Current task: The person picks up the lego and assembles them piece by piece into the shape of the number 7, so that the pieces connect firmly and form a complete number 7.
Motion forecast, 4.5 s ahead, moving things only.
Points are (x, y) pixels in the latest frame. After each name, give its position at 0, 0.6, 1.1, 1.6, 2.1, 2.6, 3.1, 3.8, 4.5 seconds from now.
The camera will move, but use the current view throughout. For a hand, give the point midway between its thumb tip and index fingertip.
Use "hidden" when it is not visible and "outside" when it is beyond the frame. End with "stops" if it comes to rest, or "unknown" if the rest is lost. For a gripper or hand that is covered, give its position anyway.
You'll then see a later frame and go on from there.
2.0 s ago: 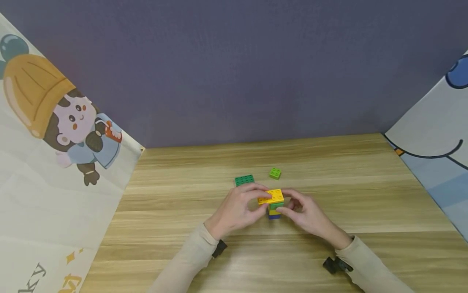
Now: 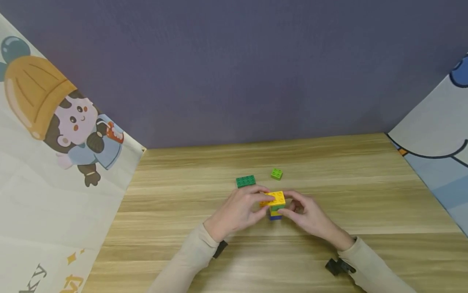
lego stack with long yellow top brick: (275, 203) (275, 203) (275, 203) (275, 204) (275, 204) (275, 204) (276, 203) (272, 214) (273, 210)
left hand: (274, 206) (274, 206) (274, 205) (274, 206) (274, 205) (264, 202) (255, 200) (247, 205) (251, 202)

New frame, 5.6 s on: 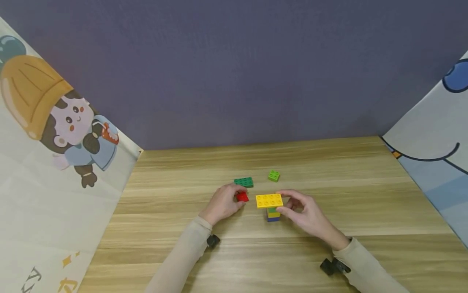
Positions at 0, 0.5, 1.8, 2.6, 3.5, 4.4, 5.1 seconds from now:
small red lego brick: (242, 197) (243, 195) (243, 191) (247, 194) (250, 195) (252, 196) (254, 193)
left hand: (248, 198) (249, 196) (249, 193) (254, 195) (257, 197) (261, 198) (265, 195)
right hand: (279, 204) (280, 203) (280, 199) (281, 199) (281, 198) (281, 199) (282, 195)

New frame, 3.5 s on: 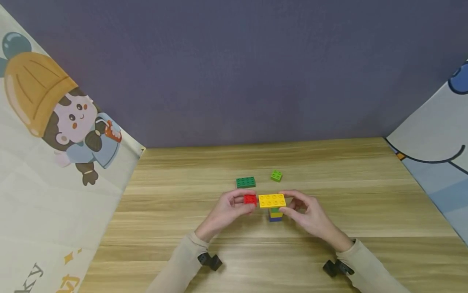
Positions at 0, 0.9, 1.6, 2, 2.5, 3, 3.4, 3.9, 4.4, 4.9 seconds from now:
right hand: (282, 204) (282, 205) (284, 200) (284, 200) (284, 200) (286, 203) (290, 205) (287, 198) (284, 194) (279, 190)

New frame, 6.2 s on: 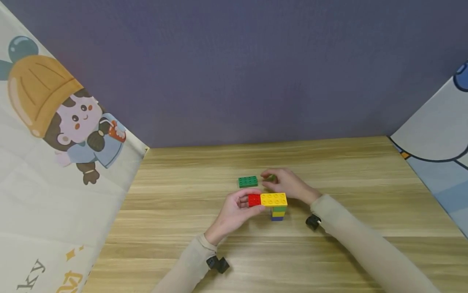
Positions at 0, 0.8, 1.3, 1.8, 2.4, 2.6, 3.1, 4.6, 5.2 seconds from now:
lego stack with long yellow top brick: (276, 204) (270, 221) (266, 229) stops
small red lego brick: (254, 199) (247, 214) (243, 220) stops
long dark green lego brick: (248, 181) (248, 181) (248, 181) (242, 196) (243, 197) (244, 196) (247, 198) (257, 194) (258, 195)
left hand: (266, 202) (258, 217) (255, 224) stops
right hand: (264, 182) (254, 192) (251, 198) (250, 198) (251, 199) (251, 199) (255, 200) (266, 198) (268, 200)

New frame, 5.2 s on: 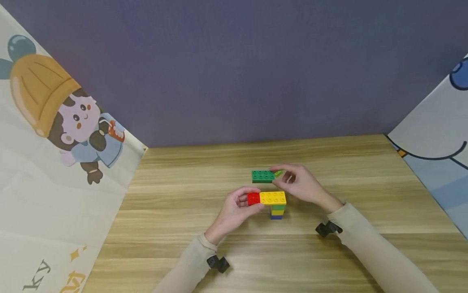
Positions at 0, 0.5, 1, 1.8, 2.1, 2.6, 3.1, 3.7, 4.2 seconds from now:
long dark green lego brick: (263, 177) (268, 173) (268, 177) (262, 189) (261, 191) (260, 195) stops
right hand: (274, 178) (280, 176) (280, 180) (276, 191) (274, 194) (272, 198) stops

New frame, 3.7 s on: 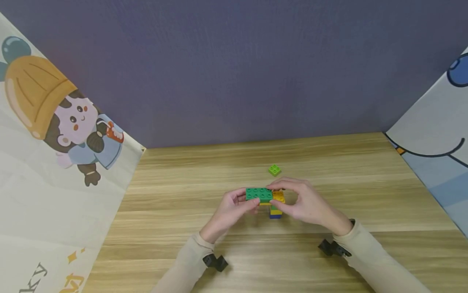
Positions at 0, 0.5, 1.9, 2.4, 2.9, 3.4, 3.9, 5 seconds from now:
left hand: (261, 198) (259, 194) (258, 201) (261, 202) (265, 201) (269, 204) (274, 206) (276, 206)
right hand: (271, 198) (271, 199) (270, 205) (269, 207) (272, 207) stops

